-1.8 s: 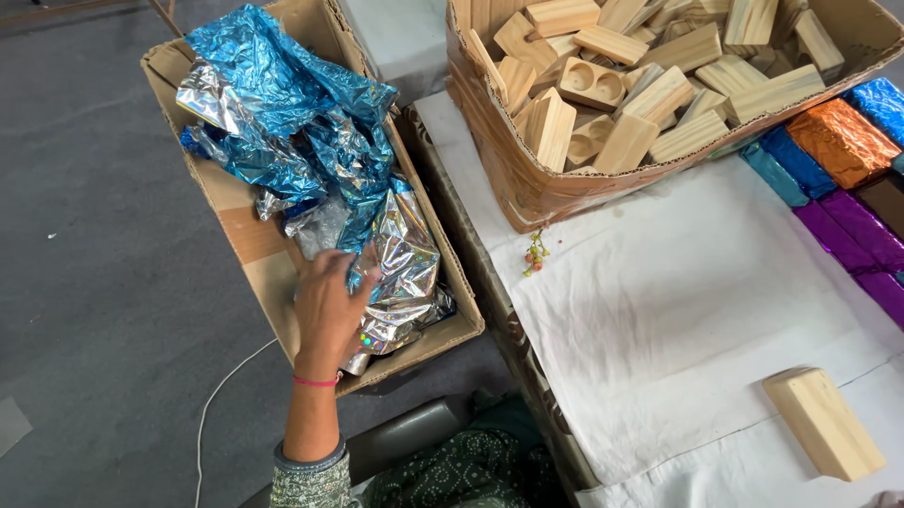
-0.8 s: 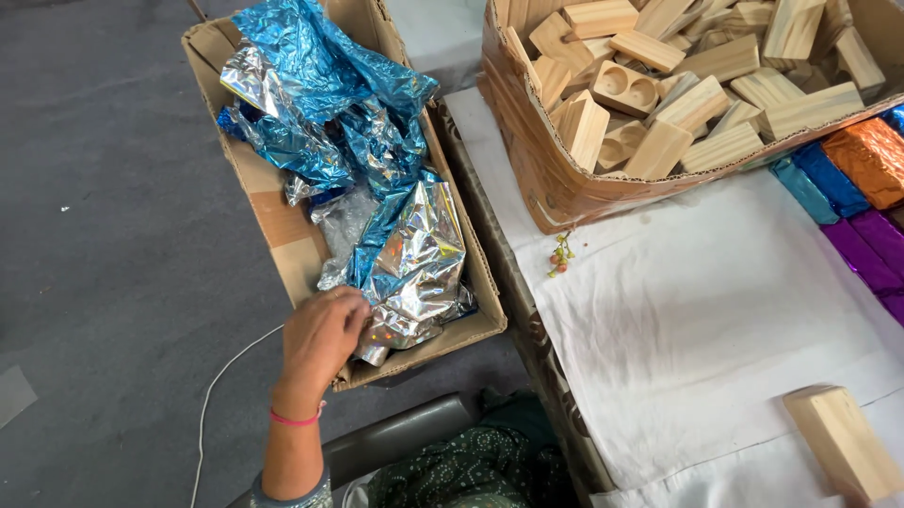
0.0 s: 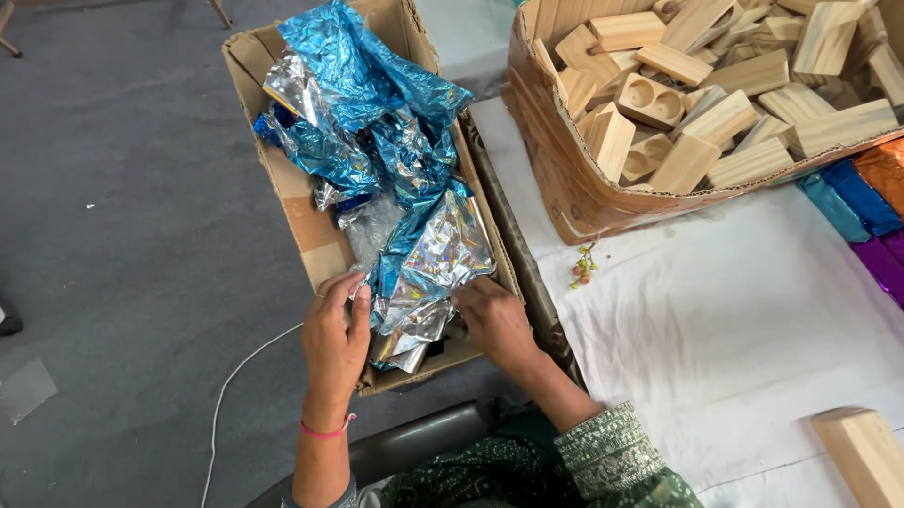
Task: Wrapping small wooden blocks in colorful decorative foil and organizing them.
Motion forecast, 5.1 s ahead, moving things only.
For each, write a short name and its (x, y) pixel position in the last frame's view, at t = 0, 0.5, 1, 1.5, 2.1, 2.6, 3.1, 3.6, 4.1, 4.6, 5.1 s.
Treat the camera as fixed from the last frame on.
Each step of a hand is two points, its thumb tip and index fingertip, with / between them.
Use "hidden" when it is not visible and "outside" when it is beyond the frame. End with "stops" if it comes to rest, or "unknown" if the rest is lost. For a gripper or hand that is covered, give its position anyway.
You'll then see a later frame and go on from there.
blue holographic foil sheet: (435, 275) (453, 276) (473, 291) (490, 306) (485, 297) (495, 294) (499, 284) (501, 276) (520, 277) (608, 253) (696, 338)
crumpled silver and blue foil: (395, 268) (398, 275) (412, 284) (414, 289) (418, 302) (424, 301) (426, 305) (438, 299) (435, 277) (428, 289) (458, 289)
left hand: (366, 289)/(363, 278) (455, 315)/(432, 266) (487, 308)/(491, 271) (495, 314)/(487, 268) (544, 332)/(519, 335) (527, 333)/(512, 339) (510, 324)/(498, 323) (545, 326)/(527, 300) (432, 303)/(434, 285) (417, 283)/(415, 289) (403, 284)/(397, 273)
right hand: (458, 302)/(455, 295) (496, 309)/(489, 300) (508, 367)/(523, 298) (553, 321)/(555, 314) (531, 349)/(553, 353) (549, 332)/(556, 318) (559, 325)/(552, 330) (547, 331)/(549, 338) (608, 307)/(605, 311) (772, 303)/(768, 312) (903, 464)/(897, 465)

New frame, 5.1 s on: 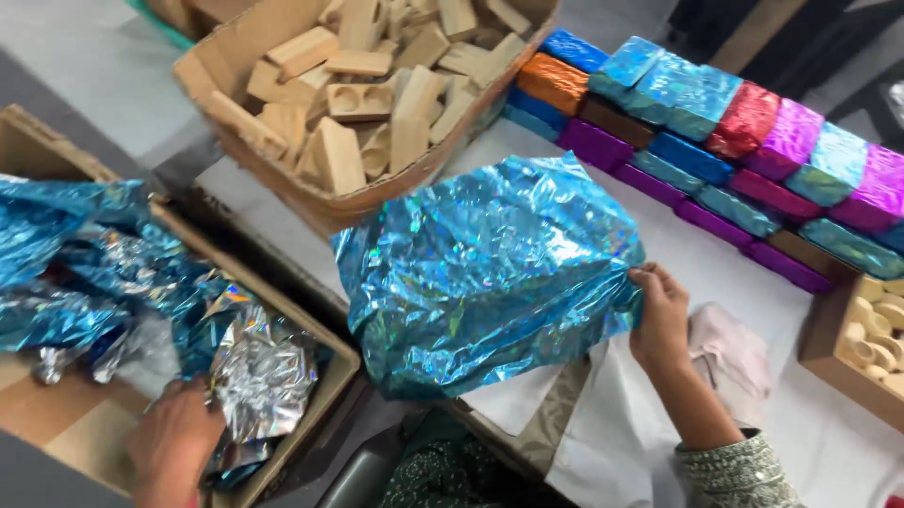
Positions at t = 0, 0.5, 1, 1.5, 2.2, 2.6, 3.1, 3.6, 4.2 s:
blue holographic foil sheet: (487, 271) (490, 314) (490, 312) (466, 328) (421, 285) (446, 273) (537, 224) (604, 322) (591, 322)
crumpled silver and blue foil: (261, 370) (222, 402) (238, 374) (274, 373) stops
two-piece wooden block: (626, 295) (626, 295) (626, 295) (626, 295) (626, 295) (626, 295) (622, 291) (782, 415) (820, 420)
pale pink rag: (730, 356) (730, 356) (730, 356) (730, 356) (730, 356) (730, 356) (737, 367) outside (857, 488)
white table cloth: (749, 416) (749, 416) (749, 416) (749, 416) (726, 450) (708, 447) (695, 475) stops
left hand: (212, 398)/(201, 390) (248, 376)/(218, 358) (291, 381)/(273, 356) (335, 386)/(317, 341) (442, 297)/(443, 269) (462, 286)/(469, 257) (551, 271)/(554, 263) (577, 248)/(602, 248) (494, 241)/(522, 235)
right hand: (636, 274)/(634, 277) (610, 308)/(603, 307) (608, 302)/(609, 304) (596, 313)/(590, 309) (548, 501)/(554, 441) (498, 478)/(491, 452) (616, 322)/(639, 274) (743, 430)/(787, 383) (668, 315)/(670, 307)

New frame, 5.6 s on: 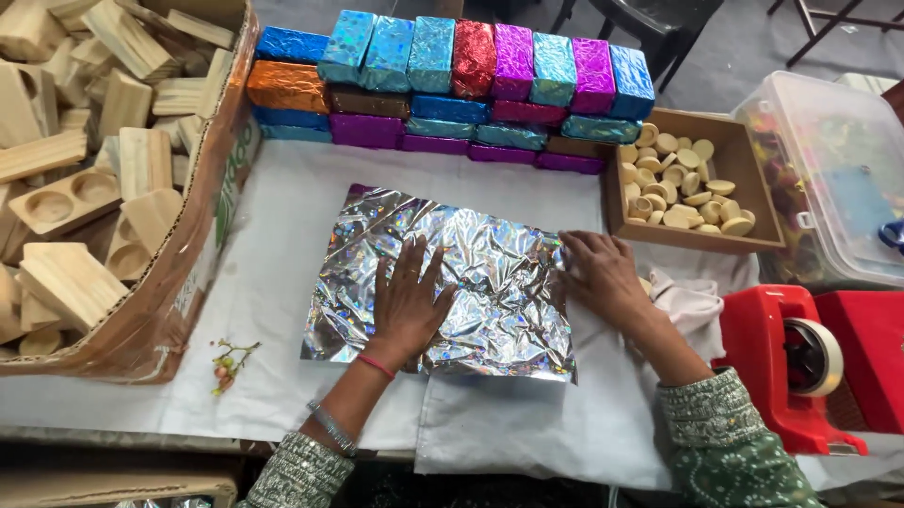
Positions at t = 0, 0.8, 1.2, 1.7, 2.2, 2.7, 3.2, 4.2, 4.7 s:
two-piece wooden block: (643, 286) (611, 281) (599, 279) (550, 256) (445, 261) (453, 260) (454, 256) (462, 264) (460, 269)
left hand: (453, 289)/(438, 248) (460, 291)/(439, 247) (461, 289)/(439, 246) (461, 290)/(440, 246) (426, 256)/(415, 229) (449, 285)/(422, 217) (447, 292)/(426, 212) (443, 293)/(439, 222) (432, 277)/(423, 216)
right hand: (555, 275)/(560, 232) (553, 241)/(556, 219) (604, 309)/(619, 261) (568, 285)/(581, 225) (476, 281)/(471, 234) (493, 279)/(487, 236) (495, 261)/(485, 225) (495, 285)/(490, 243) (490, 292)/(489, 245)

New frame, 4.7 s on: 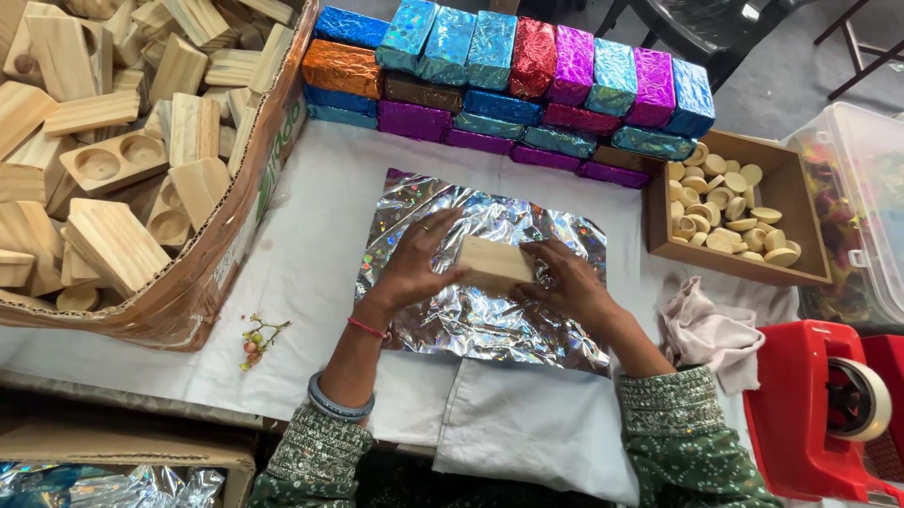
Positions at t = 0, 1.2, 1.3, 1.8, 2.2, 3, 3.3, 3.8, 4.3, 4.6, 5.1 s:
blue holographic foil sheet: (490, 282) (491, 278) (492, 277) (486, 282) (489, 274) (494, 244) (495, 242) (495, 239) stops
left hand: (461, 269)/(459, 207) (460, 278)/(464, 226) (460, 278)/(464, 226) (466, 374)/(472, 289) (412, 336)/(429, 320) (397, 217)/(392, 203) (392, 214)/(381, 187) (392, 211)/(384, 185) (392, 210)/(387, 186) (428, 228)/(408, 185) (456, 285)/(458, 243)
right hand: (519, 290)/(523, 243) (600, 236)/(614, 208) (603, 236)/(617, 209) (523, 390)/(507, 334) (545, 356)/(534, 341) (599, 252)/(599, 250) (606, 247)/(611, 227) (558, 272)/(568, 249) (523, 275)/(529, 240) (528, 272)/(531, 254) (534, 276)/(534, 267)

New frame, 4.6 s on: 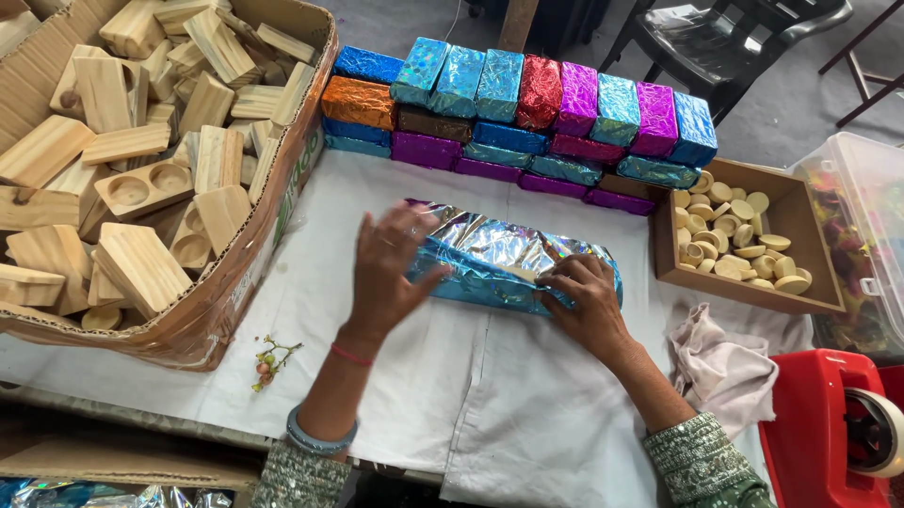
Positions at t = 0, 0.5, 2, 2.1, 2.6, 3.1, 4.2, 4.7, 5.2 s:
left hand: (439, 253)/(420, 212) (465, 308)/(467, 267) (409, 244)/(401, 236) (454, 279)/(452, 266) (501, 323)/(501, 279) (501, 321)/(503, 277) (497, 311)/(496, 279) stops
right hand: (536, 296)/(539, 278) (542, 300)/(542, 291) (570, 288)/(576, 297) (569, 290)/(576, 298) (580, 290)/(589, 298) (529, 294)/(529, 252) (517, 291)/(513, 261) (507, 239)/(514, 225) (509, 247)/(511, 239)

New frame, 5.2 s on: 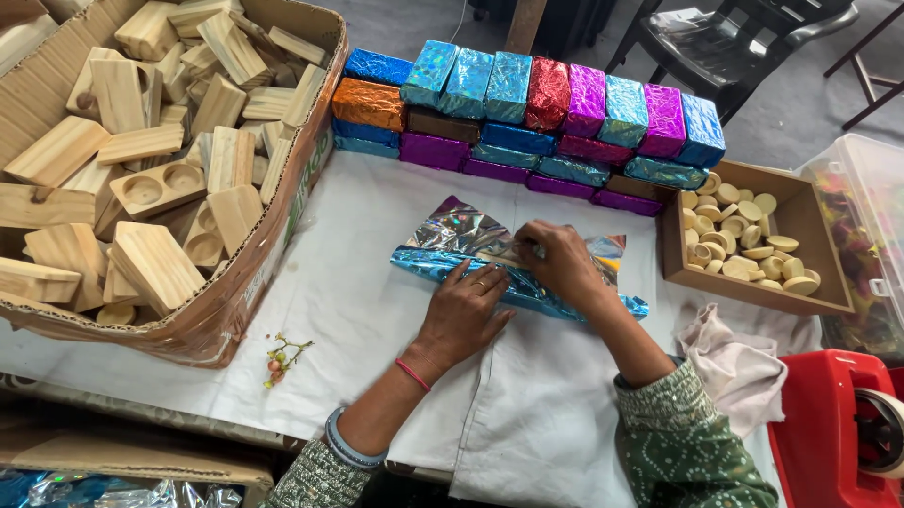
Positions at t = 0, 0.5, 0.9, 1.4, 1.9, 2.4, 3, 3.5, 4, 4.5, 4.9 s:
left hand: (512, 313)/(505, 280) (498, 306)/(505, 280) (452, 229)/(454, 171) (401, 227)/(408, 220) (485, 289)/(501, 258) (486, 293)/(490, 280) (490, 292)/(490, 281) (490, 291)/(490, 279) (499, 279)/(505, 252) (494, 277)/(499, 261) (481, 262)/(488, 259)
right hand: (518, 248)/(519, 240) (515, 282)/(510, 270) (512, 286)/(507, 275) (511, 284)/(505, 273) (513, 291)/(503, 276) (566, 285)/(550, 252) (614, 319)/(613, 312) (533, 291)/(535, 262) (530, 285)/(536, 267) (534, 278)/(539, 274) (528, 282)/(531, 273)

